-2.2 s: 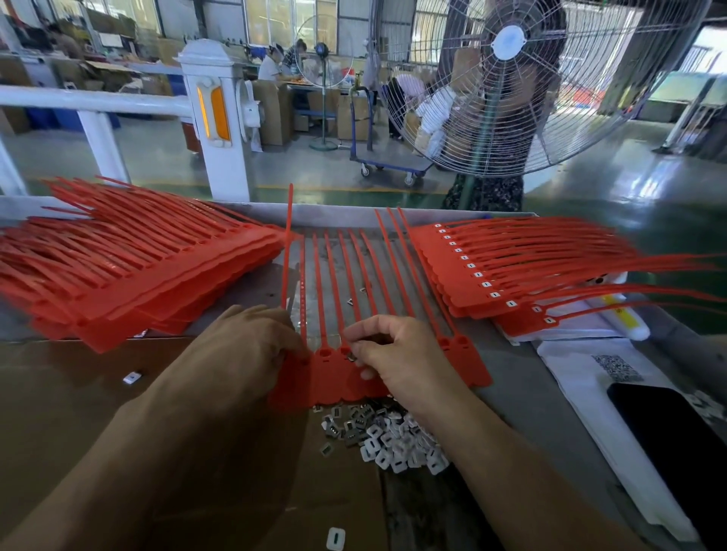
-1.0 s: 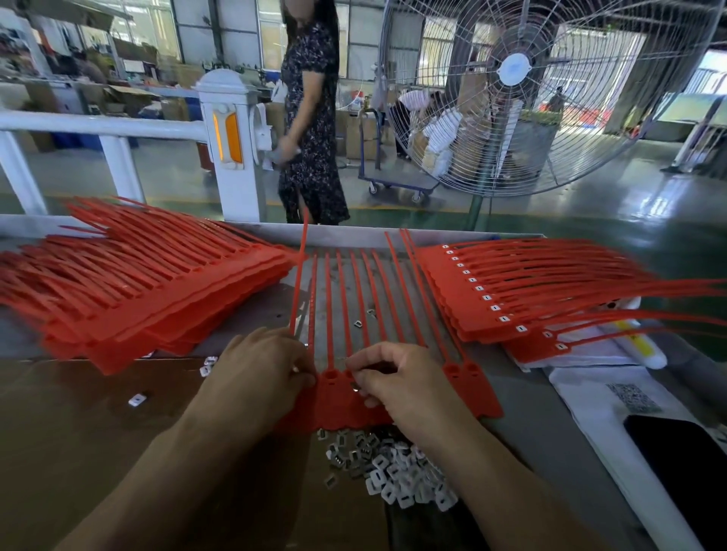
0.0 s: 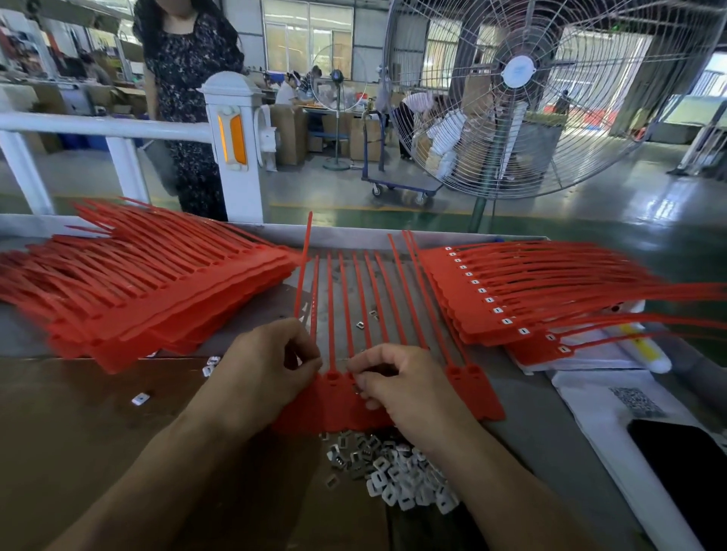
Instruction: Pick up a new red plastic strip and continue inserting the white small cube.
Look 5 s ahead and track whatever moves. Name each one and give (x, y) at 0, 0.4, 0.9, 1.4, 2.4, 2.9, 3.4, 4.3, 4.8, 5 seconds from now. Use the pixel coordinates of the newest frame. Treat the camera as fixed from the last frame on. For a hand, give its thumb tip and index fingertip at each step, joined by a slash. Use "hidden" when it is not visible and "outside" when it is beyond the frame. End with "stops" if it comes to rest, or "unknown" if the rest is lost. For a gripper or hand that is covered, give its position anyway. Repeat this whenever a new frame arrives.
left hand: (316, 363)/(314, 363) (305, 372)/(315, 363) (311, 383)/(321, 375) (285, 366)/(316, 375) (348, 386)/(352, 382) (349, 377)/(350, 365) (348, 366)/(350, 359) (336, 374)/(340, 367) (312, 366)/(342, 365) (312, 367)/(344, 365)
right hand: (357, 373)/(344, 367) (357, 373)/(345, 367) (357, 375)/(345, 370) (358, 377)/(346, 371) (364, 374)/(349, 366) (357, 356)/(351, 369) (361, 357)/(348, 367) (370, 351)/(364, 364) stops

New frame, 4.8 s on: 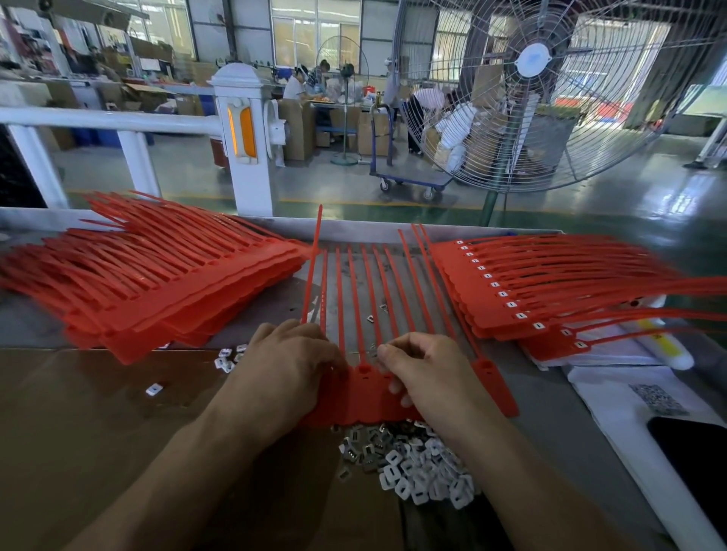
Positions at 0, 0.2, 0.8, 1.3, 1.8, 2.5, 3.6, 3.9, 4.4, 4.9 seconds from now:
left hand: (324, 357)/(353, 356) (323, 358)/(356, 356) (319, 359)/(354, 356) (346, 366)/(352, 358) (371, 364)/(366, 343) (369, 366)/(364, 359) (351, 370)/(373, 363) (349, 369)/(366, 363) (356, 368)/(369, 362) (374, 376)/(374, 363)
right hand: (380, 341)/(374, 356) (380, 342)/(374, 356) (379, 346)/(373, 362) (377, 345)/(371, 359) (377, 342)/(370, 357) (382, 340)/(374, 358) (369, 399)/(371, 397) (376, 446)/(372, 431) (376, 426)/(377, 420) (384, 365)/(378, 359)

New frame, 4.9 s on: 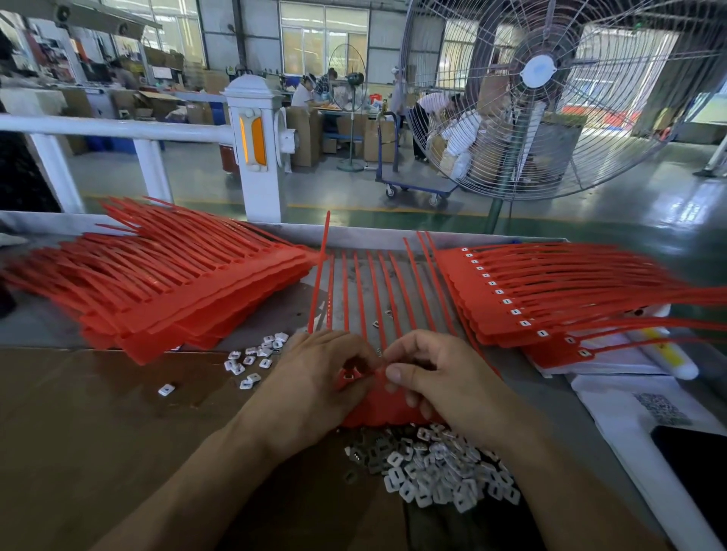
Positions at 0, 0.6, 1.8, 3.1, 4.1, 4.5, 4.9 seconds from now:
small metal clip: (382, 366) (378, 361) (369, 376) stops
small metal clip: hidden hidden hidden hidden (375, 439) (401, 365) (410, 372)
left hand: (379, 380)/(379, 368) (376, 369)/(375, 373) (359, 375)/(362, 363) stops
right hand: (389, 370)/(383, 364) (383, 354)/(377, 362) (389, 357)/(386, 365) (387, 384)/(385, 385) (377, 437)/(378, 430) (401, 366)/(400, 362) (411, 364)/(403, 363)

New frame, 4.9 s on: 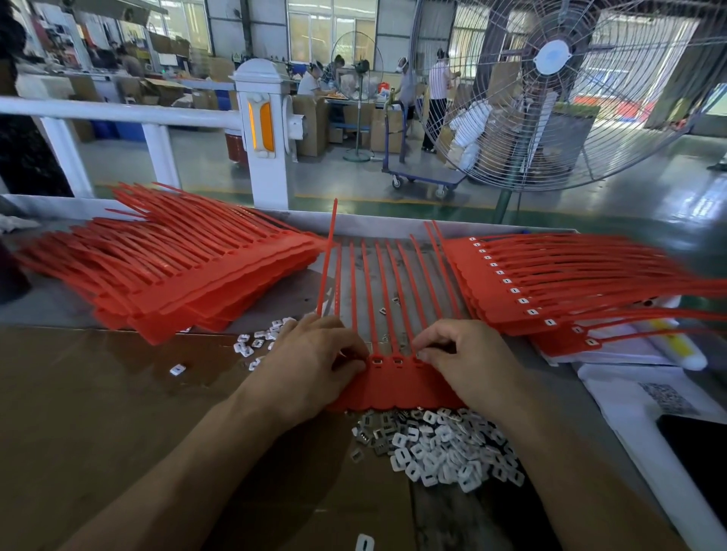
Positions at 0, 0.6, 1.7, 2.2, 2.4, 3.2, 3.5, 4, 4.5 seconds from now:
small metal clip: hidden hidden hidden (377, 429) (396, 380) (438, 346) (436, 358) stops
right hand: (417, 350)/(410, 349) (420, 350)/(405, 344) (380, 427)/(375, 410) (377, 426)/(380, 418) (394, 378)/(396, 377) (441, 335)/(440, 344) (436, 346)/(439, 352) stops

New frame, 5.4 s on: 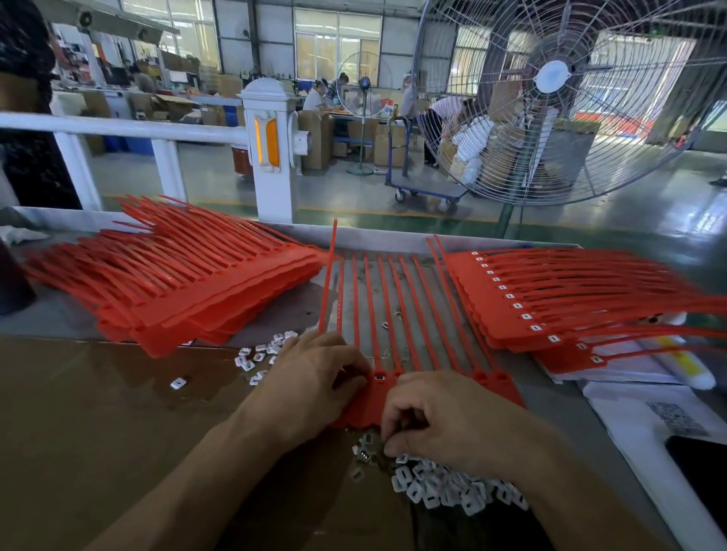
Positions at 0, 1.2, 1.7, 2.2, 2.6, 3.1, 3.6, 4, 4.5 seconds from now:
small metal clip: (384, 448) (414, 369) (452, 356) (456, 359) (456, 370) (460, 368) (455, 365) hidden hidden
right hand: (382, 446)/(386, 435) (414, 377)/(413, 369) (454, 356)/(452, 361) (463, 357)/(450, 353) (455, 364)/(451, 366) (462, 360)/(458, 363) (454, 357)/(451, 360) (376, 446)/(378, 432) (384, 428)/(386, 426)

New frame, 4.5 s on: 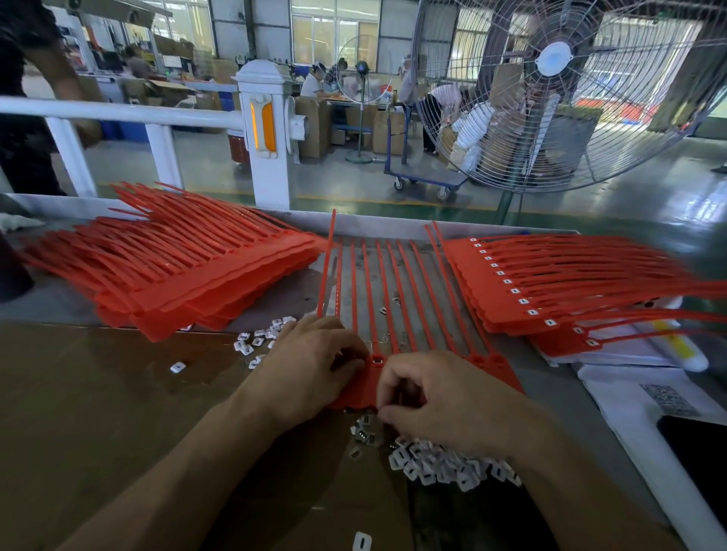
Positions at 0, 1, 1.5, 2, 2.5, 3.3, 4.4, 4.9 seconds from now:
small metal clip: hidden (370, 415) (463, 336) (477, 357) (475, 358) hidden hidden (476, 360)
small metal clip: hidden hidden hidden hidden hidden hidden (368, 404) (484, 345)
right hand: (381, 412)/(383, 410) (371, 410)/(370, 410) (467, 333)/(462, 340) (476, 350)/(479, 357) (474, 351)/(479, 355) (427, 364)/(431, 365) (369, 403)/(366, 396) (488, 351)/(483, 346)

